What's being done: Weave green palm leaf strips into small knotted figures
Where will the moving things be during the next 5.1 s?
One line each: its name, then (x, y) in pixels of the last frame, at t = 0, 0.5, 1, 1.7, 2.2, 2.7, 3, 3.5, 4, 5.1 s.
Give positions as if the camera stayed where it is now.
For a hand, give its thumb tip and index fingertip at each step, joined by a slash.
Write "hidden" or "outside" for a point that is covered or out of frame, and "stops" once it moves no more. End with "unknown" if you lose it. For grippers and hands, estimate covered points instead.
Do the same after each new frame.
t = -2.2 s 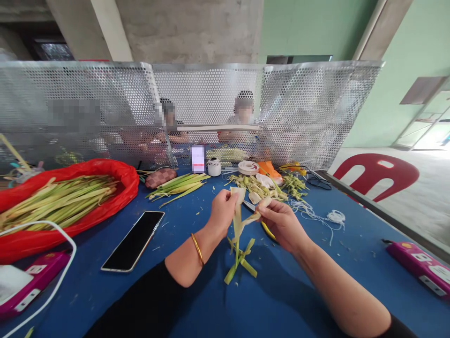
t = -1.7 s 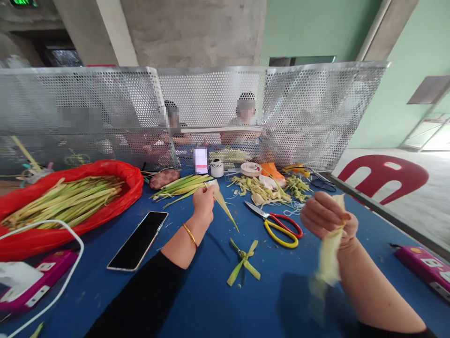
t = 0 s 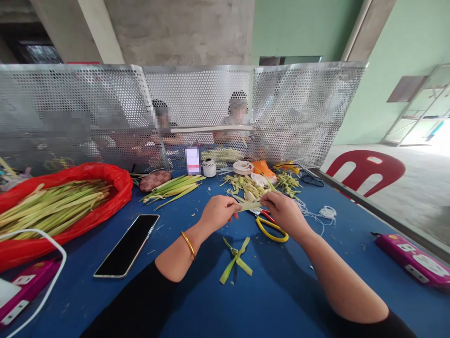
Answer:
pale tapered leaf piece: (247, 206) (228, 195) (219, 190) (228, 197) (244, 198) (230, 209) (218, 219) (220, 218) (221, 219) (219, 223)
red and yellow handled scissors: (266, 222) (259, 216) (259, 211) (258, 211) (270, 197) (266, 215) (263, 222) (256, 231) stops
narrow pale leaf strip: hidden hidden (235, 203) (236, 207) (236, 198) (236, 191) stops
left hand: (240, 206)/(240, 216) (224, 198)/(225, 205) (218, 194)/(219, 200) (227, 200)/(226, 206) (248, 192)/(248, 195) unknown
right hand: (265, 201)/(261, 206) (272, 227)/(263, 216) (252, 213)/(251, 203) (248, 211)/(251, 204) (258, 194)/(257, 194) (262, 217)/(259, 210) (252, 214)/(251, 211) (226, 221)/(229, 226) (233, 218)/(235, 224) (230, 224)/(232, 229)

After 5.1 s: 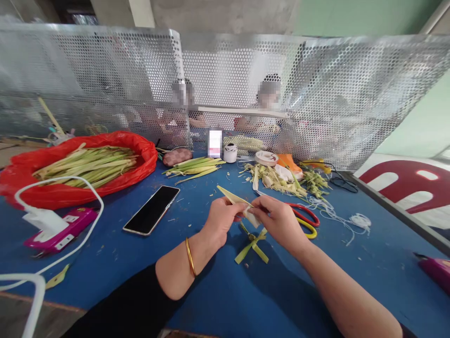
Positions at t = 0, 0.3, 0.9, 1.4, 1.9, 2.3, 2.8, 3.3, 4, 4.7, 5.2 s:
pale tapered leaf piece: (240, 205) (245, 206) (244, 205) (245, 202) (247, 204) (247, 207) (252, 209) (251, 205) (251, 201) (249, 195) (247, 192)
left hand: (248, 205)/(247, 205) (251, 206)/(250, 203) (247, 198)/(246, 205) (248, 199)/(251, 199) (253, 202)/(243, 209) (250, 201)/(248, 200) (255, 201)/(255, 199) (249, 194)/(246, 199) (228, 188)/(230, 192) (225, 187)/(228, 191) (233, 184)/(233, 190)
right hand: (253, 208)/(254, 213) (258, 202)/(262, 214) (256, 202)/(258, 212) (256, 202)/(264, 215) (250, 210)/(254, 217) (255, 206)/(254, 215) (258, 204)/(268, 216) (259, 199)/(271, 214) (263, 196)/(262, 202) (259, 203)/(256, 196) (266, 193)/(263, 199)

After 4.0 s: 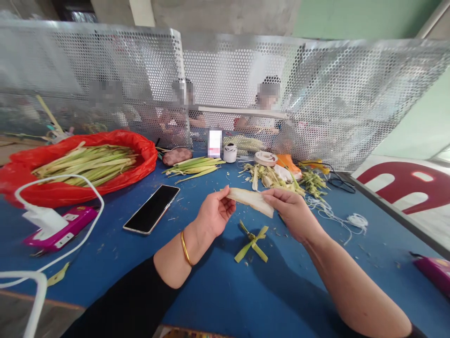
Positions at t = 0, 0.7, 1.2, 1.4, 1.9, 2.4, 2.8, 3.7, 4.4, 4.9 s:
pale tapered leaf piece: (250, 200) (248, 194) (247, 192) (250, 189) (237, 194) (238, 192) (237, 190) (241, 191) (247, 188) (251, 186)
left hand: (228, 188)/(230, 191) (225, 186)/(228, 191) (233, 184)/(233, 189) (236, 179)/(229, 177) (246, 191)/(245, 194) (242, 186)/(242, 193) (251, 196)/(249, 201) (253, 202)/(250, 207) (255, 207)/(255, 207) (258, 210)/(257, 205)
right hand: (262, 196)/(261, 202) (259, 203)/(256, 195) (266, 193)/(262, 199) (269, 191)/(265, 196) (258, 197)/(259, 205) (255, 198)/(260, 194) (252, 201)/(251, 206) (254, 211)/(249, 213) (253, 207)/(256, 210) (256, 208)/(261, 202)

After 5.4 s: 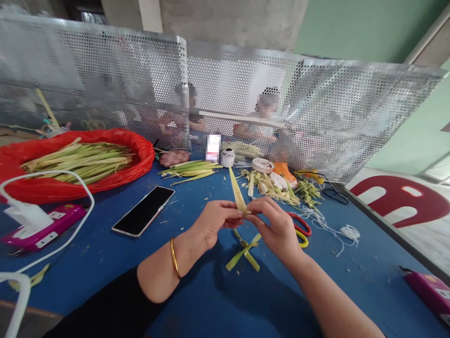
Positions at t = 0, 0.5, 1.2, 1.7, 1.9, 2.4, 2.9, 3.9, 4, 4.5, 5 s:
pale tapered leaf piece: (238, 195) (239, 195) (242, 193) (247, 192) (246, 192) (240, 193) (242, 193) (246, 191) (246, 192) (246, 193) (249, 193)
left hand: (247, 214)/(245, 212) (249, 216)/(247, 213) (251, 216)/(249, 215) (260, 220)/(255, 216) (255, 216)/(253, 217) (247, 210)/(247, 214) (248, 210)/(248, 216) (248, 207)/(250, 216) (247, 207)/(248, 216) (249, 207)/(249, 213) (249, 208)/(251, 217)
right hand: (251, 213)/(247, 213) (252, 212)/(246, 216) (254, 209)/(252, 215) (251, 210)/(255, 210) (252, 209)/(257, 202) (252, 210)/(249, 206) (252, 212)/(249, 215) (252, 209)/(252, 211) (252, 210)/(249, 211) (251, 211)/(250, 215) (251, 210)/(253, 216)

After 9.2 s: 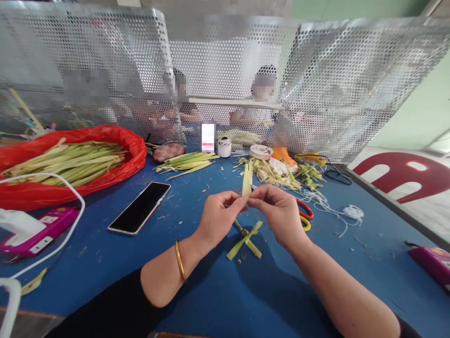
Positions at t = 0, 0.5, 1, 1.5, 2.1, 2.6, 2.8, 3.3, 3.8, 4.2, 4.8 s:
pale tapered leaf piece: (247, 184) (239, 188) (242, 188) (244, 188) (239, 190) (241, 189) (243, 191) stops
left hand: (248, 198)/(248, 207) (245, 199)/(246, 201) (247, 198)/(247, 203) (250, 199)/(249, 203) (245, 199)/(245, 203) (247, 198)/(248, 201) (250, 199)/(250, 202) (251, 204)/(252, 203) (245, 197)/(247, 201) (246, 194)/(245, 206) (247, 197)/(245, 197)

